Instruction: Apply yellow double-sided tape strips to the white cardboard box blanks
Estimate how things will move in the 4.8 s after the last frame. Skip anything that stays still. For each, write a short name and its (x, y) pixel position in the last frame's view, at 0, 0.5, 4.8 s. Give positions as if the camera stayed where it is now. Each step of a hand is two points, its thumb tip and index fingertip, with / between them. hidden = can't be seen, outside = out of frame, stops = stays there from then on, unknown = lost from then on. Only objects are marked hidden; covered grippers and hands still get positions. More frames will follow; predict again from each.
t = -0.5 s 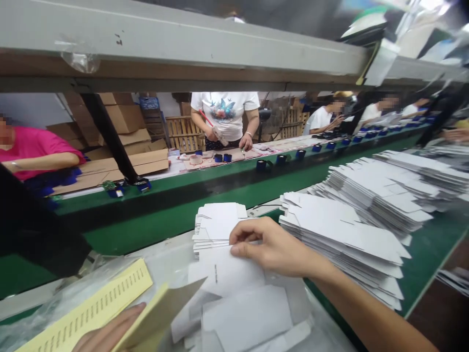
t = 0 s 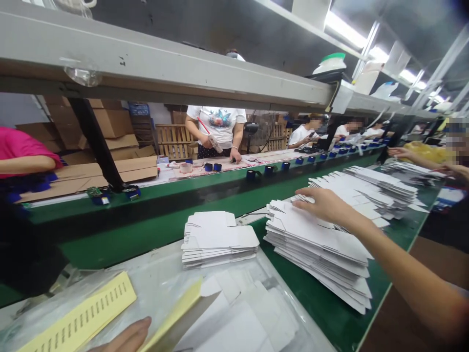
white cardboard box blank: (320, 229) (312, 238) (312, 238)
right hand: (295, 197)/(295, 195) (177, 330)/(180, 337) (192, 265)/(179, 264)

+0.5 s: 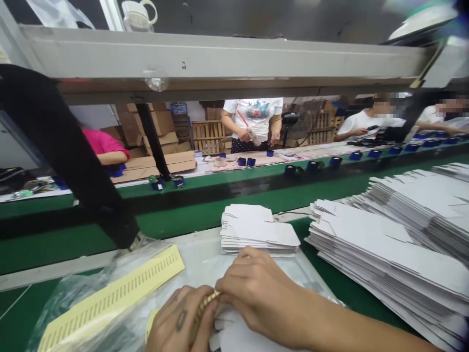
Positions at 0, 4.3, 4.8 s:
white cardboard box blank: hidden (258, 292) (380, 234)
right hand: (223, 298)/(226, 305) (233, 248)/(222, 245) (334, 189)/(333, 190)

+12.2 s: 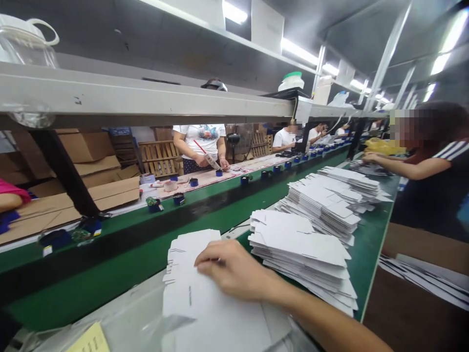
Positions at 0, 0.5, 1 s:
white cardboard box blank: (213, 313) (299, 242) (285, 248)
right hand: (199, 267)/(192, 276) (263, 205)/(259, 207) outside

